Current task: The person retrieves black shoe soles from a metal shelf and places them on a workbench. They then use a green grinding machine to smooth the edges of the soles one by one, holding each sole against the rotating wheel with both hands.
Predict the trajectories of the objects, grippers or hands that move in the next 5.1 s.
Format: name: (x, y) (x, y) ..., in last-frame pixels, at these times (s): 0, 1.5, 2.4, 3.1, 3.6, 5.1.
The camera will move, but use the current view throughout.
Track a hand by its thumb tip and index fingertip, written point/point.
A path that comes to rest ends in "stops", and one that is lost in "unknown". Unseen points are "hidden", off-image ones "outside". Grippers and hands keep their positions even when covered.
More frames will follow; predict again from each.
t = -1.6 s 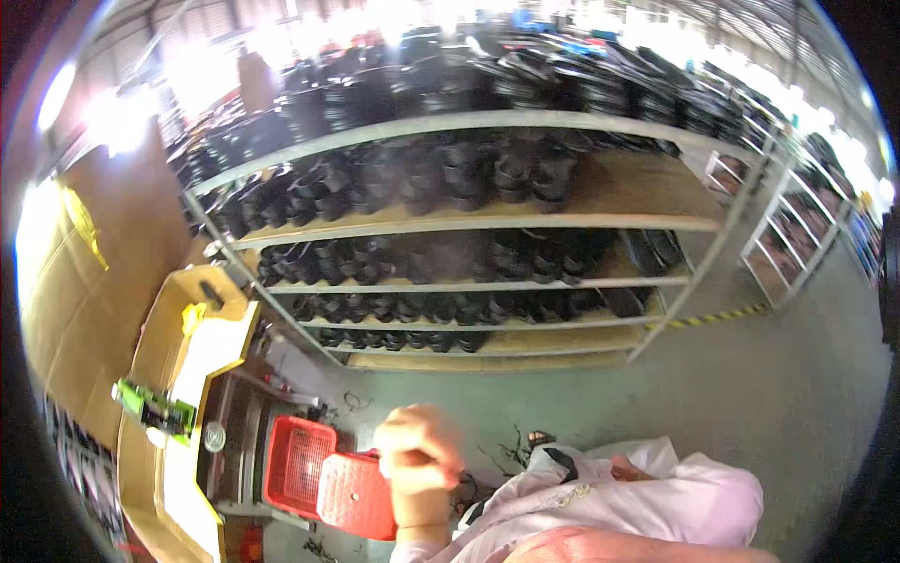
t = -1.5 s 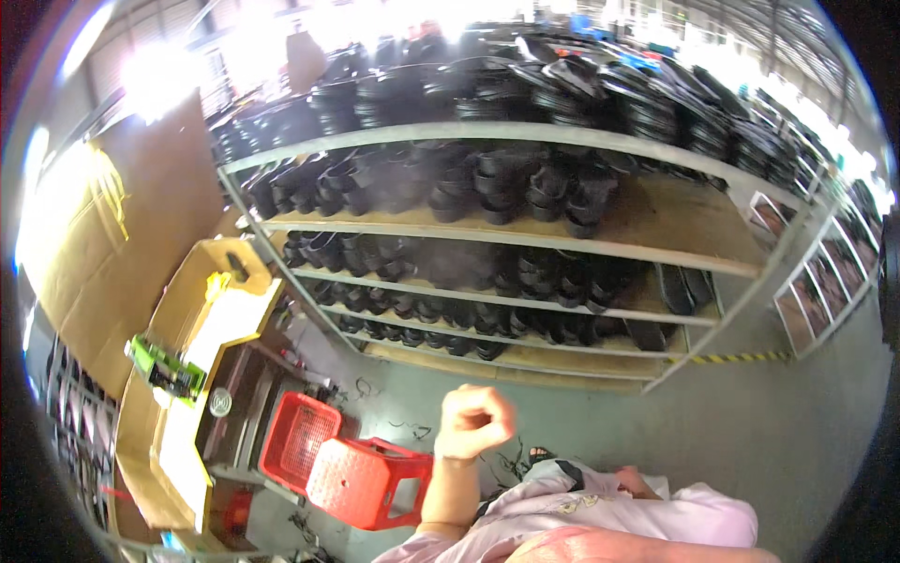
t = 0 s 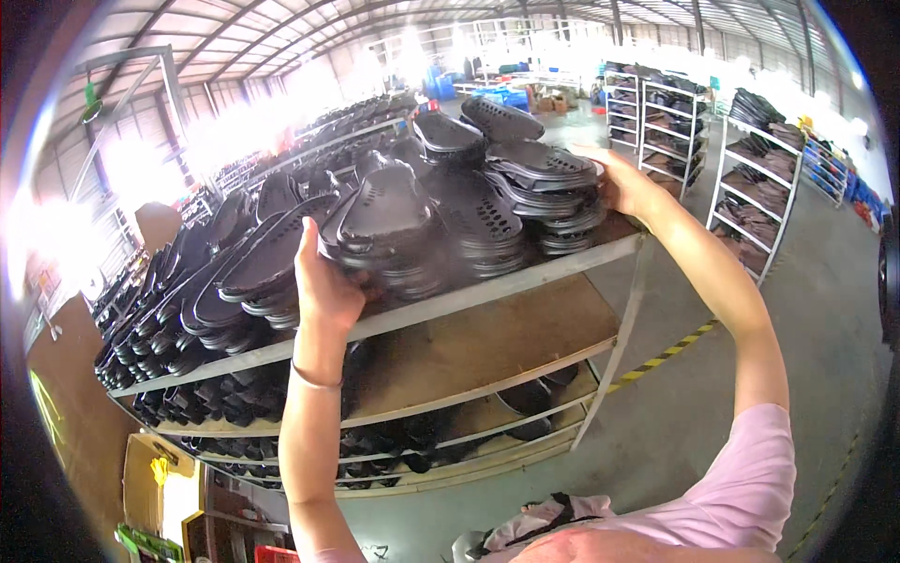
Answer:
stack of black shoe soles: (464, 218) (477, 208) (520, 183) (387, 316) hidden outside
left hand: (307, 216)/(355, 207) (388, 187)/(419, 193) (421, 165)/(474, 154) (183, 558)/(195, 427) outside outside
right hand: (574, 147)/(564, 150) (557, 153)/(538, 165) (602, 143)/(583, 137) (463, 374)/(438, 287) outside outside

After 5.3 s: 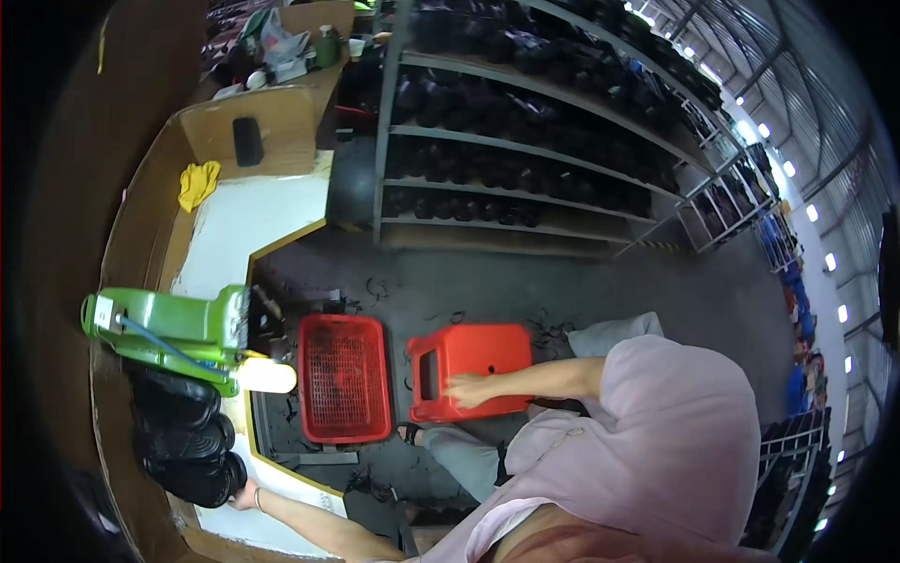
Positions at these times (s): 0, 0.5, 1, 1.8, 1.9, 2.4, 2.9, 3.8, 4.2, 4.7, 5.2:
stack of black shoe soles: (665, 68) (665, 68) (665, 68) (663, 71) (660, 71) (669, 74) (679, 75) (665, 72) (663, 68) (662, 64) (682, 55)
left hand: (209, 484)/(208, 467) (438, 372)/(435, 372) (629, 192)/(631, 189) (628, 23)/(623, 35) (631, 23)/(625, 34) (650, 44)/(651, 47) (655, 47)/(657, 49) (636, 34)/(636, 39) (645, 35)/(645, 43) stops
right hand: (454, 411)/(443, 399) (562, 332)/(557, 325) (666, 254)/(661, 252) (700, 87)/(690, 92) (699, 84)/(686, 84) (691, 80)/(681, 80) (703, 84)/(693, 82) (697, 75)/(682, 69) (691, 69)/(676, 65) (693, 68)/(677, 61) (724, 82)/(712, 68)

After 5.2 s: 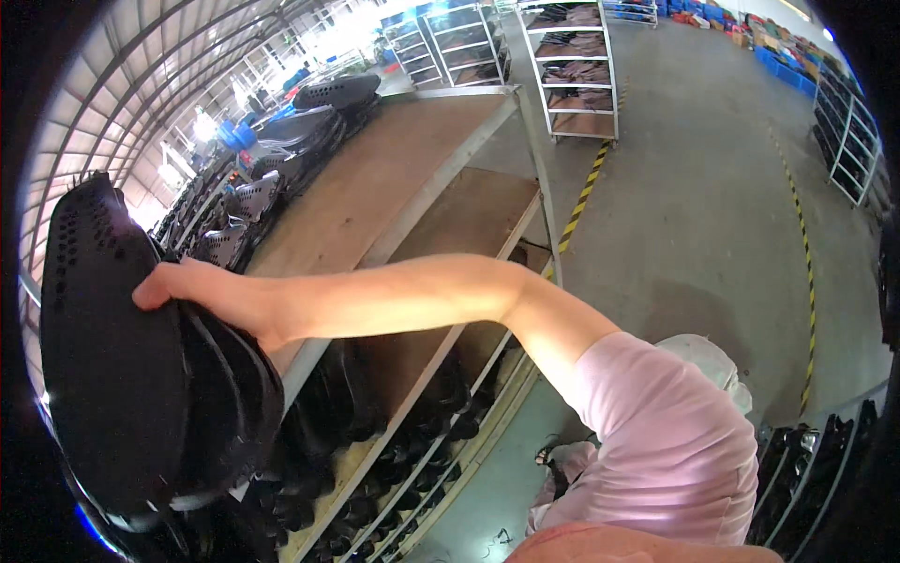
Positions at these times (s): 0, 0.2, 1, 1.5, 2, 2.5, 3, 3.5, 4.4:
stack of black shoe soles: (152, 369) (186, 497) outside hidden hidden hidden hidden hidden hidden
left hand: (156, 469)/(175, 452) (200, 559)/(212, 538) unknown
right hand: (142, 296)/(127, 325) (177, 468)/(163, 407) outside unknown

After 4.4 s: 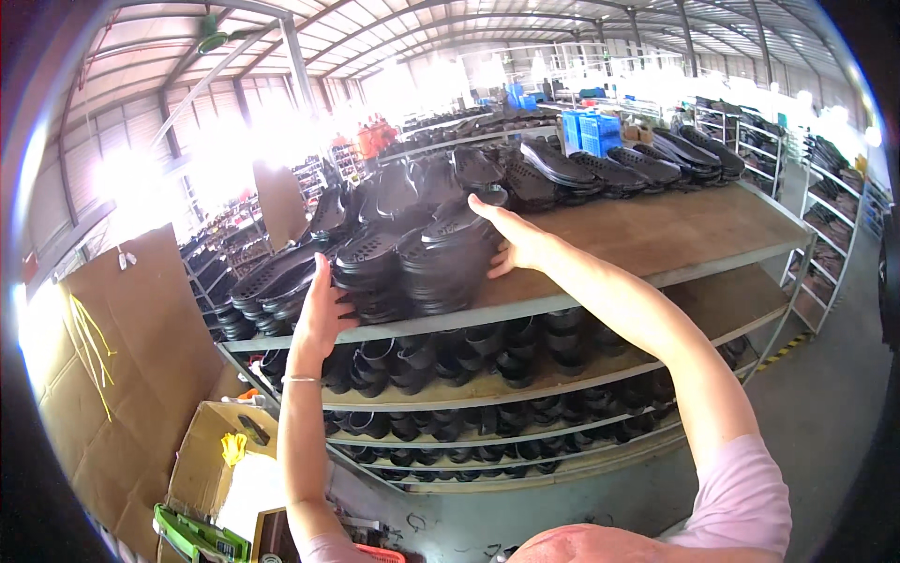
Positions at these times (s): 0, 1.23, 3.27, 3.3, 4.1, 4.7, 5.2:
stack of black shoe soles: (412, 265) (516, 344) hidden hidden hidden hidden hidden
stack of black shoe soles: (285, 291) (285, 291) (285, 291) (285, 291) (285, 291) (306, 290) (327, 265)
left hand: (319, 254)/(332, 268) (408, 437)/(396, 407) unknown
right hand: (470, 198)/(479, 217) (639, 353)/(622, 319) outside outside (313, 250)/(380, 240) (328, 261)/(379, 252) (349, 246)/(350, 253)

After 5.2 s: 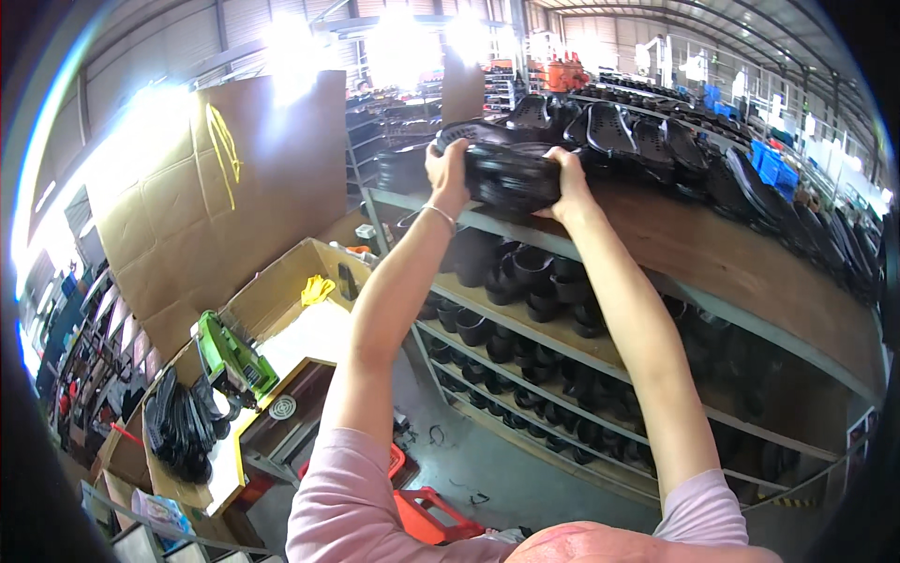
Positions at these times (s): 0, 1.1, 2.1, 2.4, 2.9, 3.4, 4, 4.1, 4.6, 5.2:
stack of black shoe soles: (506, 169) (213, 382) (201, 399) stops
stack of black shoe soles: (402, 169) hidden hidden hidden (426, 169) (395, 164) (189, 330) (174, 355) (187, 382) (187, 382)
red plastic stool: (433, 518) (433, 518) (433, 518) (433, 518) (433, 518) (433, 518) (433, 518) (433, 518) (433, 518) (397, 522)
left hand: (455, 147)/(445, 144) (192, 435)/(182, 413) (197, 419)/(193, 425) (187, 407)/(177, 396) (393, 191)/(381, 177) (377, 180)/(371, 189) (180, 372)/(178, 376) (166, 396)/(166, 401) (176, 403)/(177, 407) (319, 540)/(318, 538)
right hand: (540, 160)/(534, 168) (290, 413)/(287, 361) (206, 442)/(207, 425) (292, 282)/(306, 260) (428, 150)/(437, 157) (417, 165)/(418, 162) (184, 346)/(187, 322) (175, 377)/(180, 350) (186, 398)/(195, 388) (377, 510)/(378, 508)

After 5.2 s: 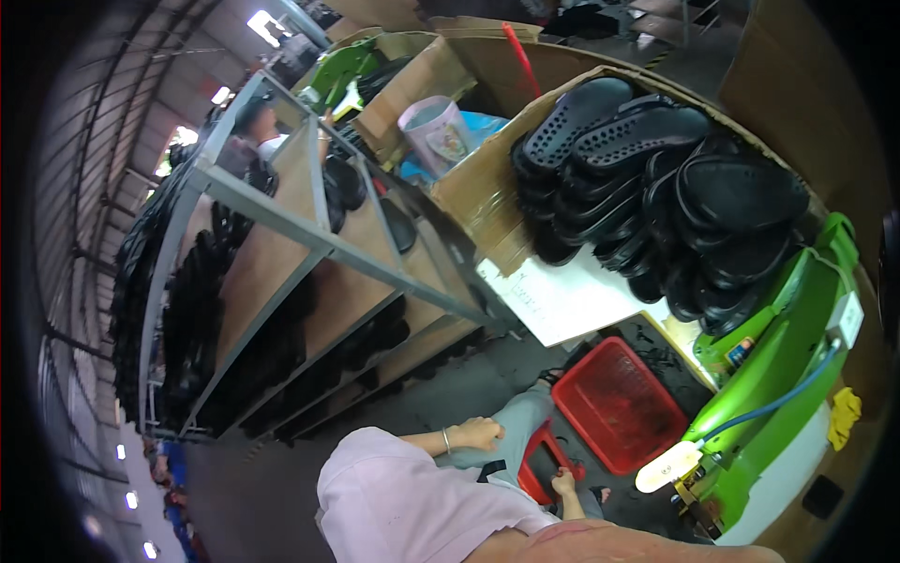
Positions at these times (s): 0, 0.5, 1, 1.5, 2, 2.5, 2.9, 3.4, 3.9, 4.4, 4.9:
red plastic stool: (546, 464) (538, 467) (559, 442) (565, 449) stops
single black shoe sole: (742, 190) (742, 190) (742, 190) (742, 190) (742, 190) (742, 190) (742, 190) (742, 190) (765, 212) (600, 395) (638, 477)
left hand: (494, 450)/(501, 441) (481, 473)/(483, 472) (489, 445)/(490, 444) (581, 343)/(566, 317) (586, 340)/(573, 308) (584, 334)/(575, 303) (581, 328)/(577, 303) (657, 299)/(672, 286) (719, 206)/(718, 192) (553, 438)/(568, 417) (600, 446)/(613, 427)
right hand: (551, 476)/(558, 468) (529, 466)/(531, 463) (549, 433)/(554, 431) (595, 443)/(599, 438) (649, 440)/(652, 433) (645, 455)/(649, 450) (644, 466)/(649, 460) (645, 469)/(649, 463) (642, 466)/(646, 462) (569, 455)/(592, 434) (655, 517)/(674, 524)

